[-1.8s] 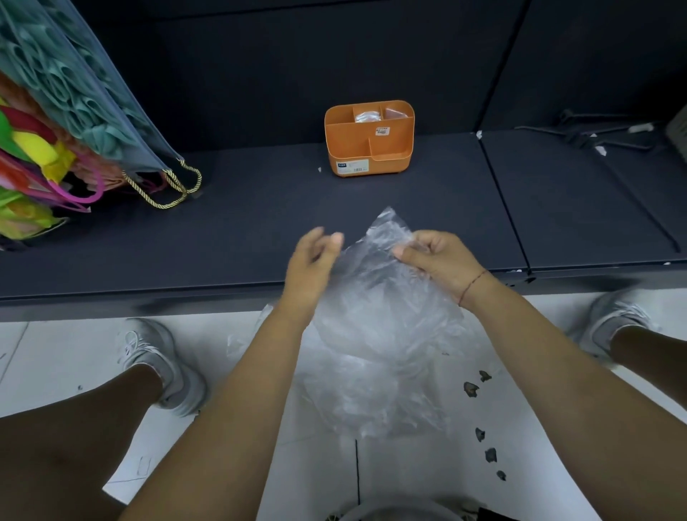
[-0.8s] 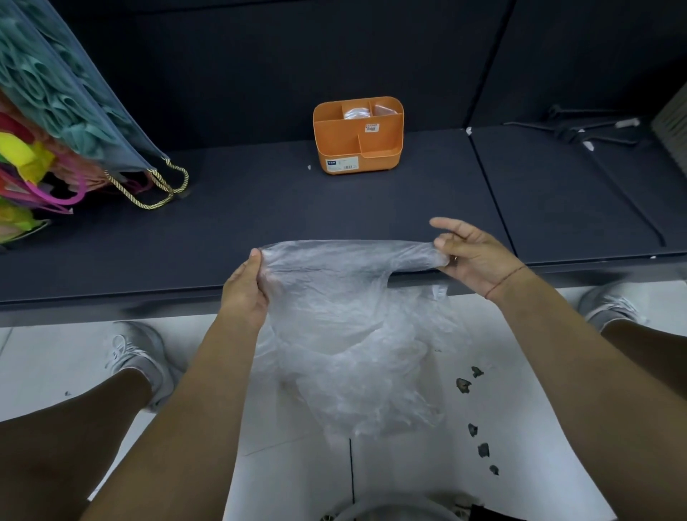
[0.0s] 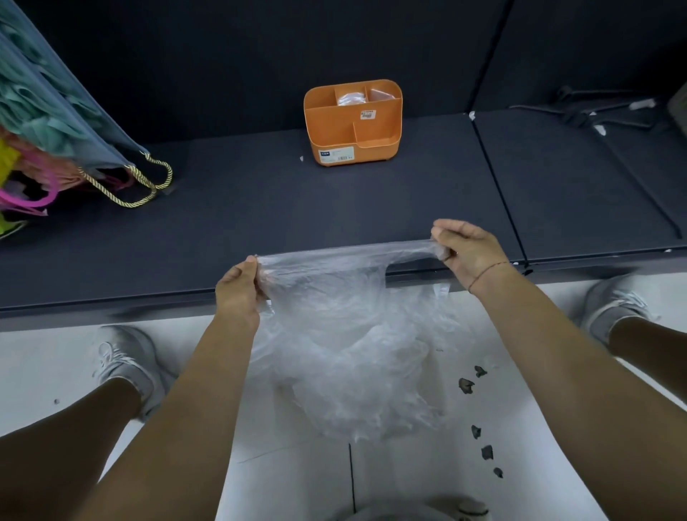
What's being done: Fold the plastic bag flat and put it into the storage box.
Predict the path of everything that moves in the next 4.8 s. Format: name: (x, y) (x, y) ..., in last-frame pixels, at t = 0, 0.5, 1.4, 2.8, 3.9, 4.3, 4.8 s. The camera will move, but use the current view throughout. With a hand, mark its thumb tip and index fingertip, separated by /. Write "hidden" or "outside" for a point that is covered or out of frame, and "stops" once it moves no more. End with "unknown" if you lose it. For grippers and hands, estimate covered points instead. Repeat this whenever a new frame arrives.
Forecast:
clear plastic bag: (333, 288) (336, 278) (338, 242) (326, 236) (323, 239) (318, 235) (320, 233)
left hand: (255, 257)/(261, 264) (263, 242)/(269, 246) (271, 212)/(279, 221) (273, 266)/(279, 277) (395, 253)/(392, 249) (366, 243)/(364, 245) (371, 248)/(367, 248)
right hand: (431, 233)/(431, 226) (427, 232)/(428, 231) (429, 200)/(435, 192) (411, 224)/(428, 235) (396, 244)/(400, 253) (390, 259)/(386, 251) (386, 254)/(389, 235)

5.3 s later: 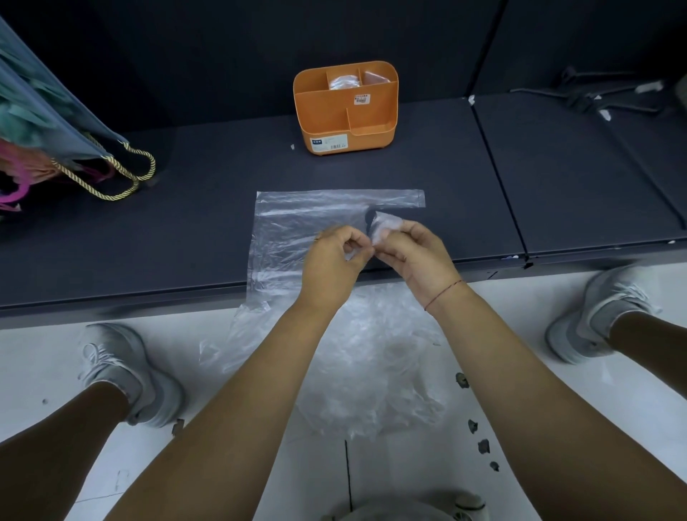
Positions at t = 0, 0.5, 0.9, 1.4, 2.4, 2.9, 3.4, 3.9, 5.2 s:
clear plastic bag: (311, 231) (329, 235) (335, 230) (345, 218) (359, 228) (339, 230) (330, 235) (337, 215) (329, 221)
left hand: (374, 248)/(371, 246) (301, 265)/(277, 243) (321, 265)/(284, 239) (310, 233)/(292, 207) (318, 219)/(298, 194) (289, 305)/(312, 268) (284, 284)/(288, 278) (265, 219)/(266, 225) (292, 230)/(268, 207)
right hand: (380, 237)/(383, 229) (431, 236)/(426, 246) (451, 236)/(449, 250) (309, 239)/(319, 207) (416, 190)/(448, 166) (386, 285)/(378, 250) (426, 264)/(421, 262) (417, 197)/(416, 203) (344, 217)/(361, 186)

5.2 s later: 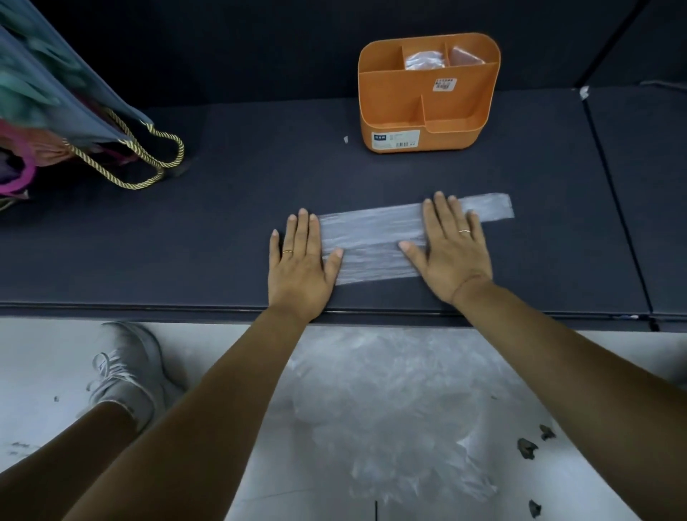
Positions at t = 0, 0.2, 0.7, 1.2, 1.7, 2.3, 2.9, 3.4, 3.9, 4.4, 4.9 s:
clear plastic bag: (384, 240) (390, 240) (394, 236) (407, 251) (407, 266) (414, 264) (416, 263) (418, 261) (417, 258) (423, 258) (428, 259)
left hand: (339, 248)/(311, 214) (342, 250)/(309, 211) (387, 280)/(372, 247) (378, 297)/(385, 280) (389, 320)/(379, 284) (370, 301)/(374, 288) (329, 263)/(326, 290) (315, 259)/(296, 247) (364, 286)/(346, 253) (378, 280)/(348, 247) (399, 286)/(355, 246)
right hand: (404, 238)/(429, 198) (424, 243)/(449, 200) (425, 261)/(426, 267) (401, 316)/(406, 267) (416, 307)/(422, 309) (395, 321)/(380, 289) (446, 252)/(450, 266) (451, 234)/(474, 227) (418, 258)/(443, 217) (513, 246)/(524, 224) (514, 256)/(516, 235)

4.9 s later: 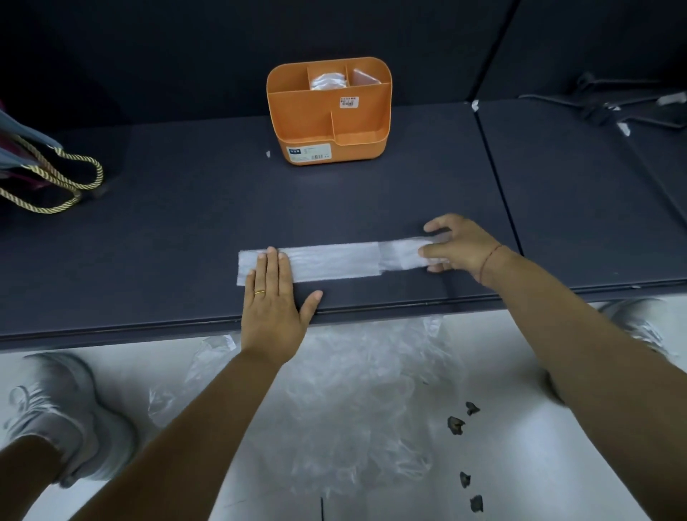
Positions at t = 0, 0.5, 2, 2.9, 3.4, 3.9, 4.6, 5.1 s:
clear plastic bag: (346, 260) (339, 282) (310, 273) (305, 270) (308, 268) (305, 271) (349, 281) (389, 237)
left hand: (317, 287)/(279, 253) (398, 345)/(380, 279) (343, 328)/(321, 280) (282, 280)/(293, 281) (298, 279)/(291, 247) (314, 293)/(282, 253) (333, 272)/(336, 264) (316, 180)/(321, 177)
right hand: (419, 251)/(421, 232) (417, 325)/(423, 328) (342, 283)/(344, 287) (321, 275)/(321, 275) (315, 262)/(322, 273) (315, 265)/(323, 263) (355, 260)/(355, 247) (398, 234)/(390, 235)

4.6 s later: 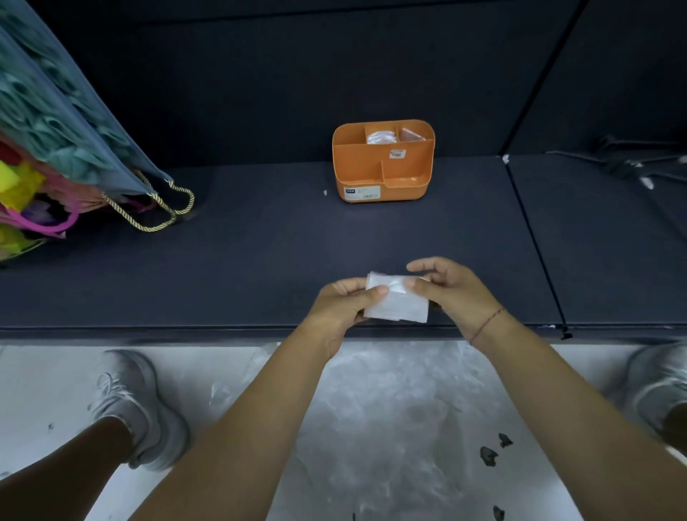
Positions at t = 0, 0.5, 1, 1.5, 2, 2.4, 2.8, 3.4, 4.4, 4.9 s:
clear plastic bag: (397, 298) (432, 252) (430, 245) (432, 213) (411, 217) (412, 217) (409, 219) (408, 223) (402, 222) (406, 181)
orange storage box: (383, 161) (383, 161) (380, 172) (371, 250) stops
left hand: (384, 290)/(385, 284) (371, 214)/(374, 212) (384, 211)/(376, 197) (381, 299)/(370, 275) (377, 265)/(347, 231) (385, 282)/(348, 235) (388, 281)/(350, 234) (389, 279)/(350, 234) (389, 278)/(350, 234) (371, 324)/(359, 282)
right hand: (405, 280)/(404, 269) (439, 262)/(433, 262) (442, 258)/(432, 254) (445, 211)/(433, 210) (421, 216)/(414, 223) (423, 207)/(419, 214) (408, 215)/(411, 208) (425, 212)/(425, 216) (403, 213)/(412, 205) (438, 271)/(440, 281)

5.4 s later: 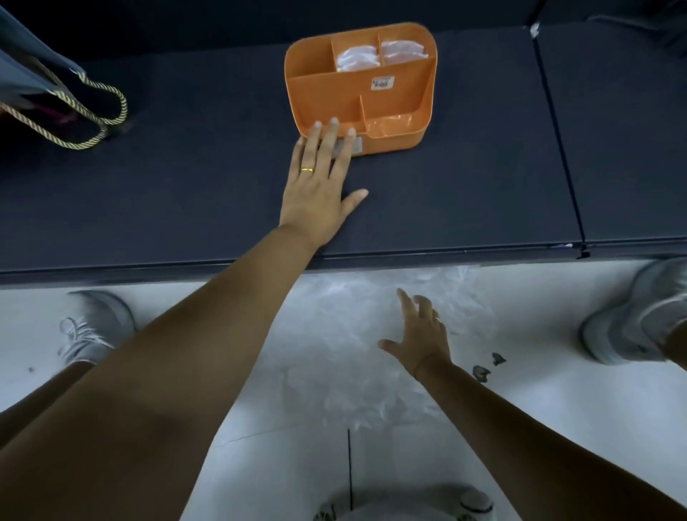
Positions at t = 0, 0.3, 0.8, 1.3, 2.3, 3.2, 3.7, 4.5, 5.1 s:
orange storage box: (362, 90) (362, 72) stops
clear plastic bag: hidden (387, 321) (375, 299) (375, 291) (390, 273) (346, 278) (364, 290) (323, 277) (305, 281)
left hand: (361, 186)/(344, 131) (364, 164)/(346, 111) (403, 223)/(405, 229) (319, 218)/(337, 241) (294, 249)/(299, 273) (319, 178)/(335, 195) (219, 184)/(229, 218) (239, 190)/(248, 200) (228, 203)/(235, 216)
right hand: (375, 332)/(402, 288) (390, 307)/(394, 311) (411, 238)/(417, 269) (459, 226)/(456, 214) (502, 161)/(527, 215) (389, 241)/(392, 242) (467, 166)/(475, 188) (446, 229)/(420, 229) (383, 295)/(376, 266)

